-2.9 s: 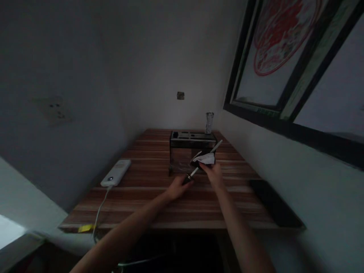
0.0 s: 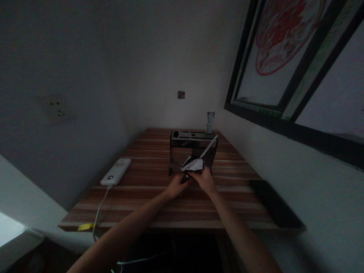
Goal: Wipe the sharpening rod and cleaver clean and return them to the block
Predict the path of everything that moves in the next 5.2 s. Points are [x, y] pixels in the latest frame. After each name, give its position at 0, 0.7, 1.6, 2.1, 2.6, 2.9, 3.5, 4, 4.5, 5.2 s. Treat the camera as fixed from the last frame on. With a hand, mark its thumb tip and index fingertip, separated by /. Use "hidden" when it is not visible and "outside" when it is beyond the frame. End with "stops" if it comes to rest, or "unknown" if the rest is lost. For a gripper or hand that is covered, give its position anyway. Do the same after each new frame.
metal sharpening rod with black handle: [200, 159] [203, 163] [208, 170] [202, 164] [200, 159] [200, 159] [201, 161] [207, 167] [207, 170] [201, 163]
black and white cloth: [193, 165] [209, 157] [206, 158] [205, 159] [193, 165] [193, 165] [200, 160] [221, 155] [229, 155] [200, 161]
left hand: [191, 180]/[191, 180] [194, 183]/[191, 186] [194, 187]/[192, 189] [192, 183]/[188, 187] [191, 180]/[190, 183] [192, 180]/[191, 181] [192, 181]/[191, 183] [192, 186]/[191, 189] [194, 188]/[194, 189] [193, 183]/[189, 187]
right hand: [188, 172]/[190, 166] [205, 159]/[205, 157] unknown

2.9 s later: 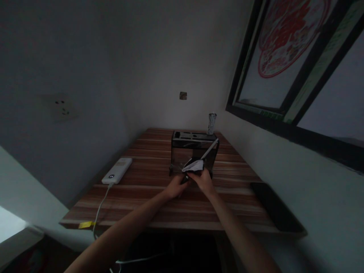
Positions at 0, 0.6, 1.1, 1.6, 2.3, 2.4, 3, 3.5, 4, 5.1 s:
metal sharpening rod with black handle: [201, 160] [202, 162] [207, 168] [208, 171] [202, 164] [201, 163] [200, 161] [201, 161] [206, 167] [203, 165]
black and white cloth: [193, 166] [201, 161] [222, 156] [230, 156] [201, 162] [199, 163] [194, 166] [196, 164] [219, 156] [205, 160]
left hand: [192, 181]/[191, 182] [193, 182]/[191, 184] [193, 187]/[191, 189] [194, 189]/[194, 190] [193, 184]/[189, 188] [193, 183]/[190, 187] [191, 182]/[190, 185] [193, 182]/[191, 184] [193, 186]/[190, 189] [193, 184]/[189, 189]
right hand: [188, 173]/[190, 168] [196, 165]/[197, 162] [221, 156]/[220, 155] [229, 156]/[227, 154] [196, 166]/[197, 163] [193, 169]/[194, 165] [188, 174]/[190, 168] [192, 169]/[193, 165] [216, 157]/[215, 156] [199, 165]/[199, 162]

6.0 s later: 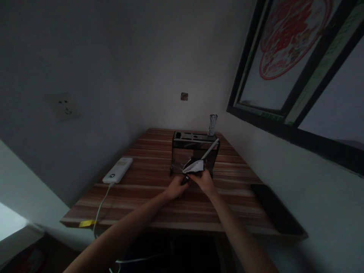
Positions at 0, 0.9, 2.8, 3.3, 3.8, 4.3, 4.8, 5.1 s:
black and white cloth: [194, 166] [210, 160] hidden [194, 171] [193, 169] [195, 168] [195, 168] [198, 166]
left hand: [191, 182]/[190, 183] [193, 185]/[191, 188] [187, 177]/[186, 176] [184, 179]/[186, 176] [184, 181]/[186, 172] [188, 182]/[188, 178] [189, 182]/[189, 180] [189, 181]/[190, 181]
right hand: [188, 174]/[190, 169] [206, 162]/[205, 159] unknown

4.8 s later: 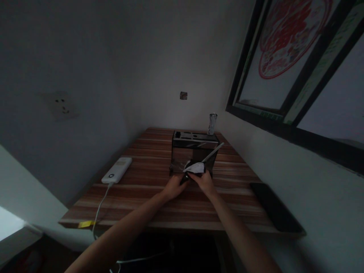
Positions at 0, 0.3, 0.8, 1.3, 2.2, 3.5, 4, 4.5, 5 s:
metal sharpening rod with black handle: [202, 162] [203, 163] [204, 166] [205, 173] [204, 168] [204, 163] [204, 165] [206, 171] [207, 174]
black and white cloth: [195, 168] [198, 166] [215, 159] [233, 159] [220, 159] [196, 167] [209, 162] [227, 160] [236, 161]
left hand: [188, 181]/[189, 180] [189, 181]/[189, 180] [190, 182]/[189, 183] [189, 186]/[189, 187] [188, 183]/[190, 183] [185, 182]/[188, 180] [190, 182]/[190, 182] [191, 186]/[191, 187] [191, 187]/[192, 188]
right hand: [189, 173]/[190, 168] [193, 170]/[193, 166] [211, 160]/[211, 157] [233, 158]/[236, 154] [217, 159]/[217, 156] [190, 173]/[189, 169] [203, 163]/[202, 161] [226, 158]/[225, 156] [237, 159]/[238, 155]

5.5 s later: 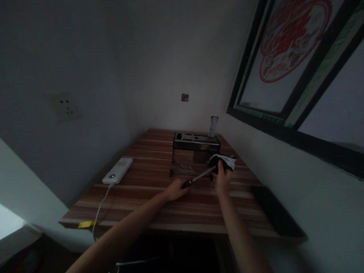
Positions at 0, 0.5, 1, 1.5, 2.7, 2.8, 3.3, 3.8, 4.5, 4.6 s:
metal sharpening rod with black handle: [206, 173] [205, 166] [204, 165] [204, 167] [208, 177] [208, 177] [206, 170] [204, 165] stops
black and white cloth: [222, 162] [198, 169] [196, 170] [202, 166] [237, 163] [237, 163] [214, 163] [197, 168] stops
left hand: [191, 187]/[191, 189] [189, 185]/[191, 183] [187, 185]/[190, 182] [190, 184]/[191, 185] [191, 190]/[191, 192] [191, 190]/[191, 191] [191, 186]/[190, 188] [189, 184]/[191, 181] stops
right hand: [220, 162]/[218, 161] [192, 173]/[192, 169] [189, 175]/[189, 171] [196, 169]/[195, 166] [238, 162]/[239, 159] [237, 162]/[239, 159] [210, 163]/[208, 161] [191, 174]/[191, 170] stops

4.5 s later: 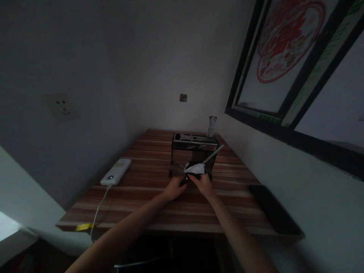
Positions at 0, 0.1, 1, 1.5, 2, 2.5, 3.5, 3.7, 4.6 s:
metal sharpening rod with black handle: [202, 164] [202, 165] [207, 173] [206, 173] [202, 164] [202, 165] [206, 173] [206, 175] [203, 165]
black and white cloth: [195, 168] [196, 168] [231, 162] [228, 161] [195, 170] [195, 170] [227, 161] [232, 161] [196, 170]
left hand: [188, 184]/[191, 179] [189, 183]/[191, 180] [191, 188]/[191, 188] [190, 188]/[190, 189] [189, 184]/[190, 183] [189, 184]/[190, 182] [190, 187]/[190, 189] [190, 188]/[191, 189] [189, 184]/[190, 183]
right hand: [189, 175]/[188, 171] [191, 173]/[190, 170] [229, 160]/[229, 157] [224, 161]/[224, 158] [190, 175]/[190, 171] [189, 177]/[188, 173] [224, 160]/[224, 156] [231, 160]/[231, 157] [190, 175]/[190, 171]

